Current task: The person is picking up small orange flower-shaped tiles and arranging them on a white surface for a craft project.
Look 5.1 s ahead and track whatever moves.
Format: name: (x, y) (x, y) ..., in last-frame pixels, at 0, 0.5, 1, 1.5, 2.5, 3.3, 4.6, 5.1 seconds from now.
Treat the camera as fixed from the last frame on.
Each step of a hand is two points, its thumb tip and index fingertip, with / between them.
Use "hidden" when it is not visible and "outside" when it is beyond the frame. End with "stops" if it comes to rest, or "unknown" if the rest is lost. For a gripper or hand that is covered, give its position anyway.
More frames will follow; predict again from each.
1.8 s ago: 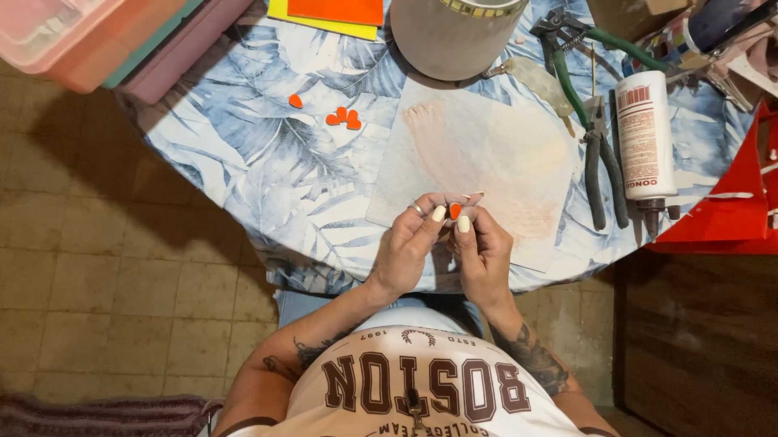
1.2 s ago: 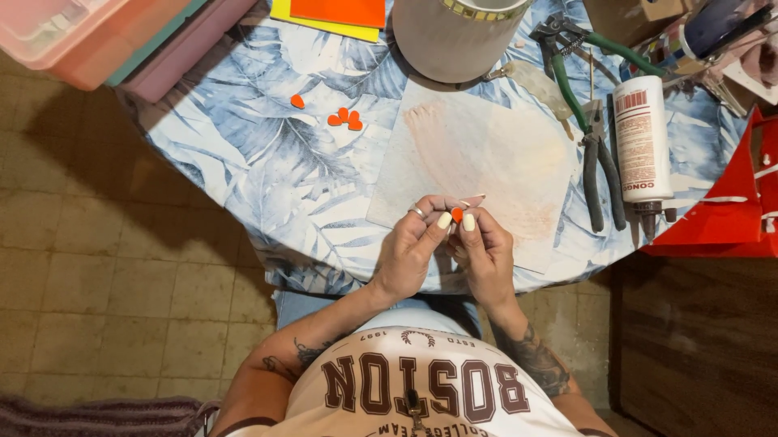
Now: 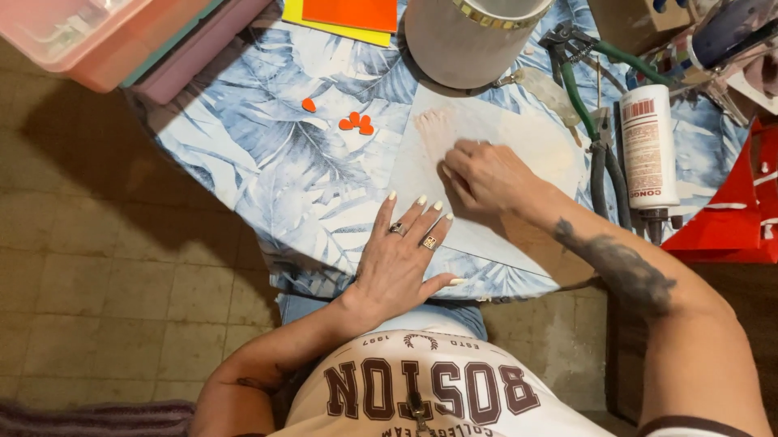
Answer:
small orange petal tile: hidden hidden (458, 182) (473, 203) hidden (485, 202) hidden (488, 208)
left hand: (462, 279)/(448, 219) (461, 290)/(451, 223) (460, 262)/(449, 212) (471, 215)/(469, 195) (457, 272)/(453, 227) (473, 231)/(472, 182) (469, 238)/(465, 191) (483, 223)/(491, 196)
right hand: (451, 180)/(458, 173) (512, 241)/(509, 236) (465, 171)/(468, 181) (484, 189)/(484, 219) (432, 159)/(443, 165) (495, 198)/(496, 221) (514, 208)/(517, 211) (499, 203)/(489, 229)

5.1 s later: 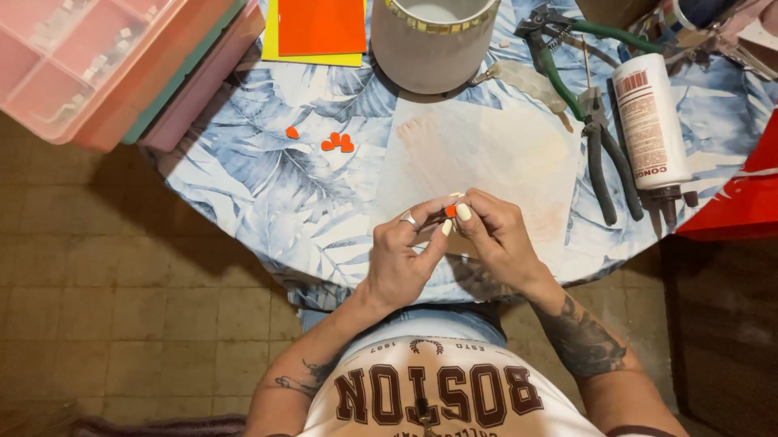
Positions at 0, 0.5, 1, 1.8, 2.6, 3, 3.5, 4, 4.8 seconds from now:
small orange petal tile: (451, 211) (449, 215) (453, 211) (458, 206) (442, 214) (438, 216) (439, 218) (435, 226) (329, 171)
left hand: (446, 227)/(452, 199) (438, 227)/(446, 204) (426, 254)/(421, 221) (432, 243)/(420, 199) (431, 228)/(438, 198) (423, 232)/(432, 198) (421, 234)/(433, 209) (422, 239)/(424, 218) (321, 184)/(300, 166)
right hand: (459, 205)/(458, 232) (461, 209)/(451, 235) (424, 172)/(435, 175) (470, 211)/(472, 214) (446, 209)/(447, 235) (440, 210)/(443, 239) (440, 224)/(447, 245) (435, 231)/(442, 243) (476, 200)/(473, 206)

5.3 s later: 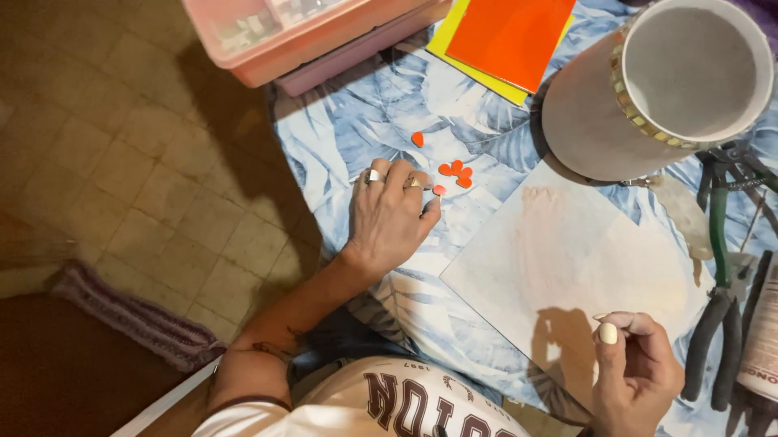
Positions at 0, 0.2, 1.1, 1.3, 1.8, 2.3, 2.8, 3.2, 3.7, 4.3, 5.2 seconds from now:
small orange teardrop tile: (417, 140) (417, 140) (417, 140) (417, 140) (417, 140) (418, 139) (504, 286) (530, 306) (528, 315) hidden hidden
left hand: (434, 195)/(422, 184) (438, 190)/(424, 175) (438, 180)/(429, 171) (438, 178)/(428, 171) (443, 184)/(427, 174) (419, 153)/(408, 126) (499, 290)/(485, 275) (530, 319)/(513, 302) (527, 326)/(536, 311) (518, 378)/(532, 320) (511, 390)/(535, 324)
right hand: (612, 324)/(607, 322) (616, 321)/(610, 319) (616, 304)/(615, 305) (613, 302)/(610, 302) (614, 305)/(610, 304) (613, 318)/(610, 315) (539, 304)/(512, 305) (539, 302)/(521, 323) (545, 319)/(532, 353) (549, 302)/(557, 309) (528, 231)/(537, 237)

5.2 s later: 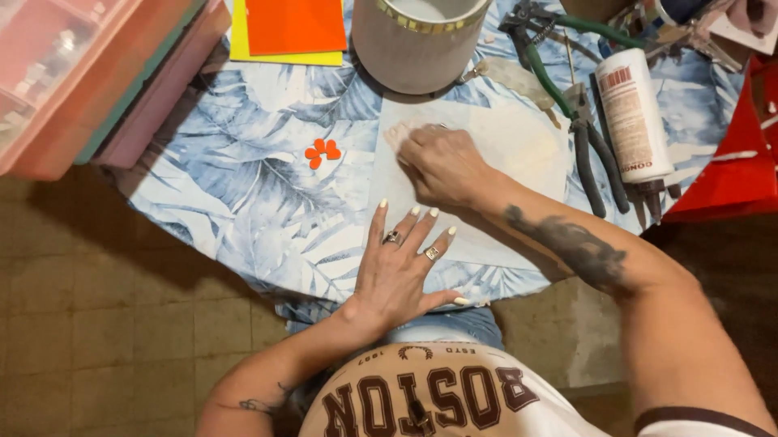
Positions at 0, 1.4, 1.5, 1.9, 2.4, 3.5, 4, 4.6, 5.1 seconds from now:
small orange teardrop tile: hidden (481, 211) hidden hidden hidden (448, 226) hidden hidden hidden
left hand: (462, 296)/(450, 233) (468, 303)/(451, 237) (467, 301)/(450, 237) (465, 307)/(449, 238) (465, 300)/(447, 239) (438, 250)/(427, 220) (448, 287)/(429, 237) (451, 295)/(430, 237) (450, 296)/(428, 238)
right hand: (403, 162)/(415, 163) (485, 205)/(489, 228) (482, 218)/(487, 227) (405, 172)/(419, 174) (551, 222)/(543, 222) (447, 217)/(451, 231) (434, 196)/(446, 194) (410, 189)/(423, 190) (386, 189)/(397, 189)

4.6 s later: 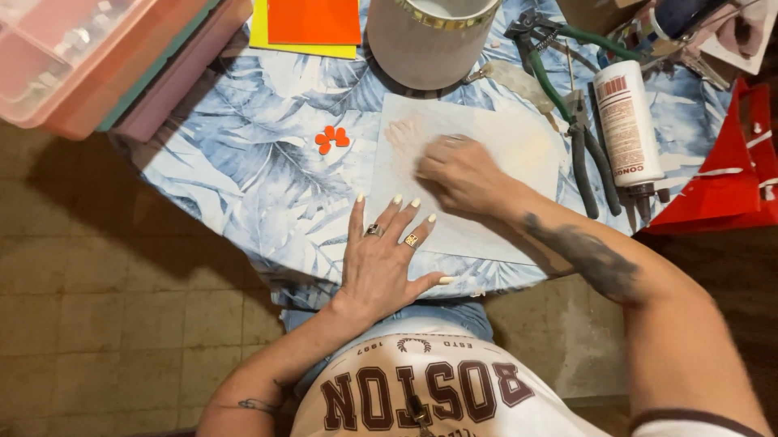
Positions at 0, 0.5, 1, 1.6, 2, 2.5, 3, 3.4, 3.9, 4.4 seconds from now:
small orange teardrop tile: hidden hidden hidden (459, 189) (450, 195) (447, 209) (452, 212) hidden hidden hidden
left hand: (448, 278)/(431, 223) (448, 280)/(429, 223) (448, 254)/(429, 212) (451, 205)/(449, 185) (451, 201)/(444, 184) (450, 216)/(444, 197) (453, 221)/(436, 203) (454, 274)/(437, 220) (453, 279)/(436, 218) (454, 284)/(438, 219)
right hand: (415, 176)/(427, 178) (392, 173)/(402, 175) (497, 206)/(493, 216) (466, 184)/(474, 217) (456, 192)/(455, 226) (452, 212)/(457, 234) (452, 208)/(453, 230) (478, 226)/(487, 225) (470, 219)/(483, 219) (410, 138)/(420, 142)

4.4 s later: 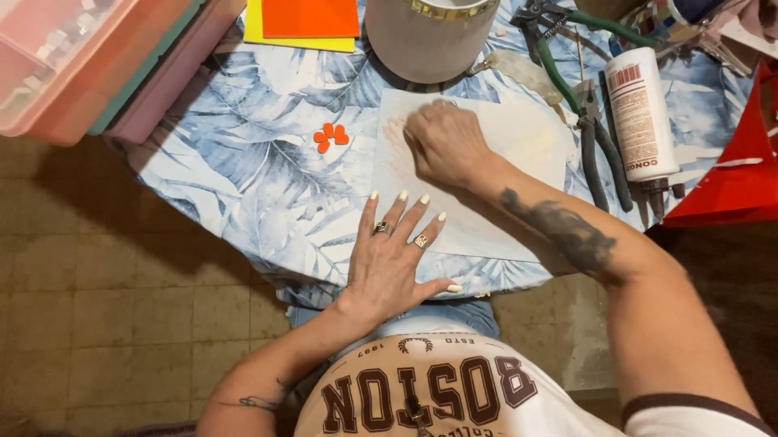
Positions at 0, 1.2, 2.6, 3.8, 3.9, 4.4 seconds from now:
left hand: (457, 286)/(441, 220) (457, 286)/(440, 218) (459, 276)/(441, 220) (451, 241)/(440, 206) (447, 255)/(436, 214) (449, 276)/(434, 223)
right hand: (412, 135)/(423, 138) (432, 187)/(445, 187) (522, 215)/(529, 214) (478, 212)/(480, 216) (490, 216)/(498, 220) (395, 142)/(408, 149)

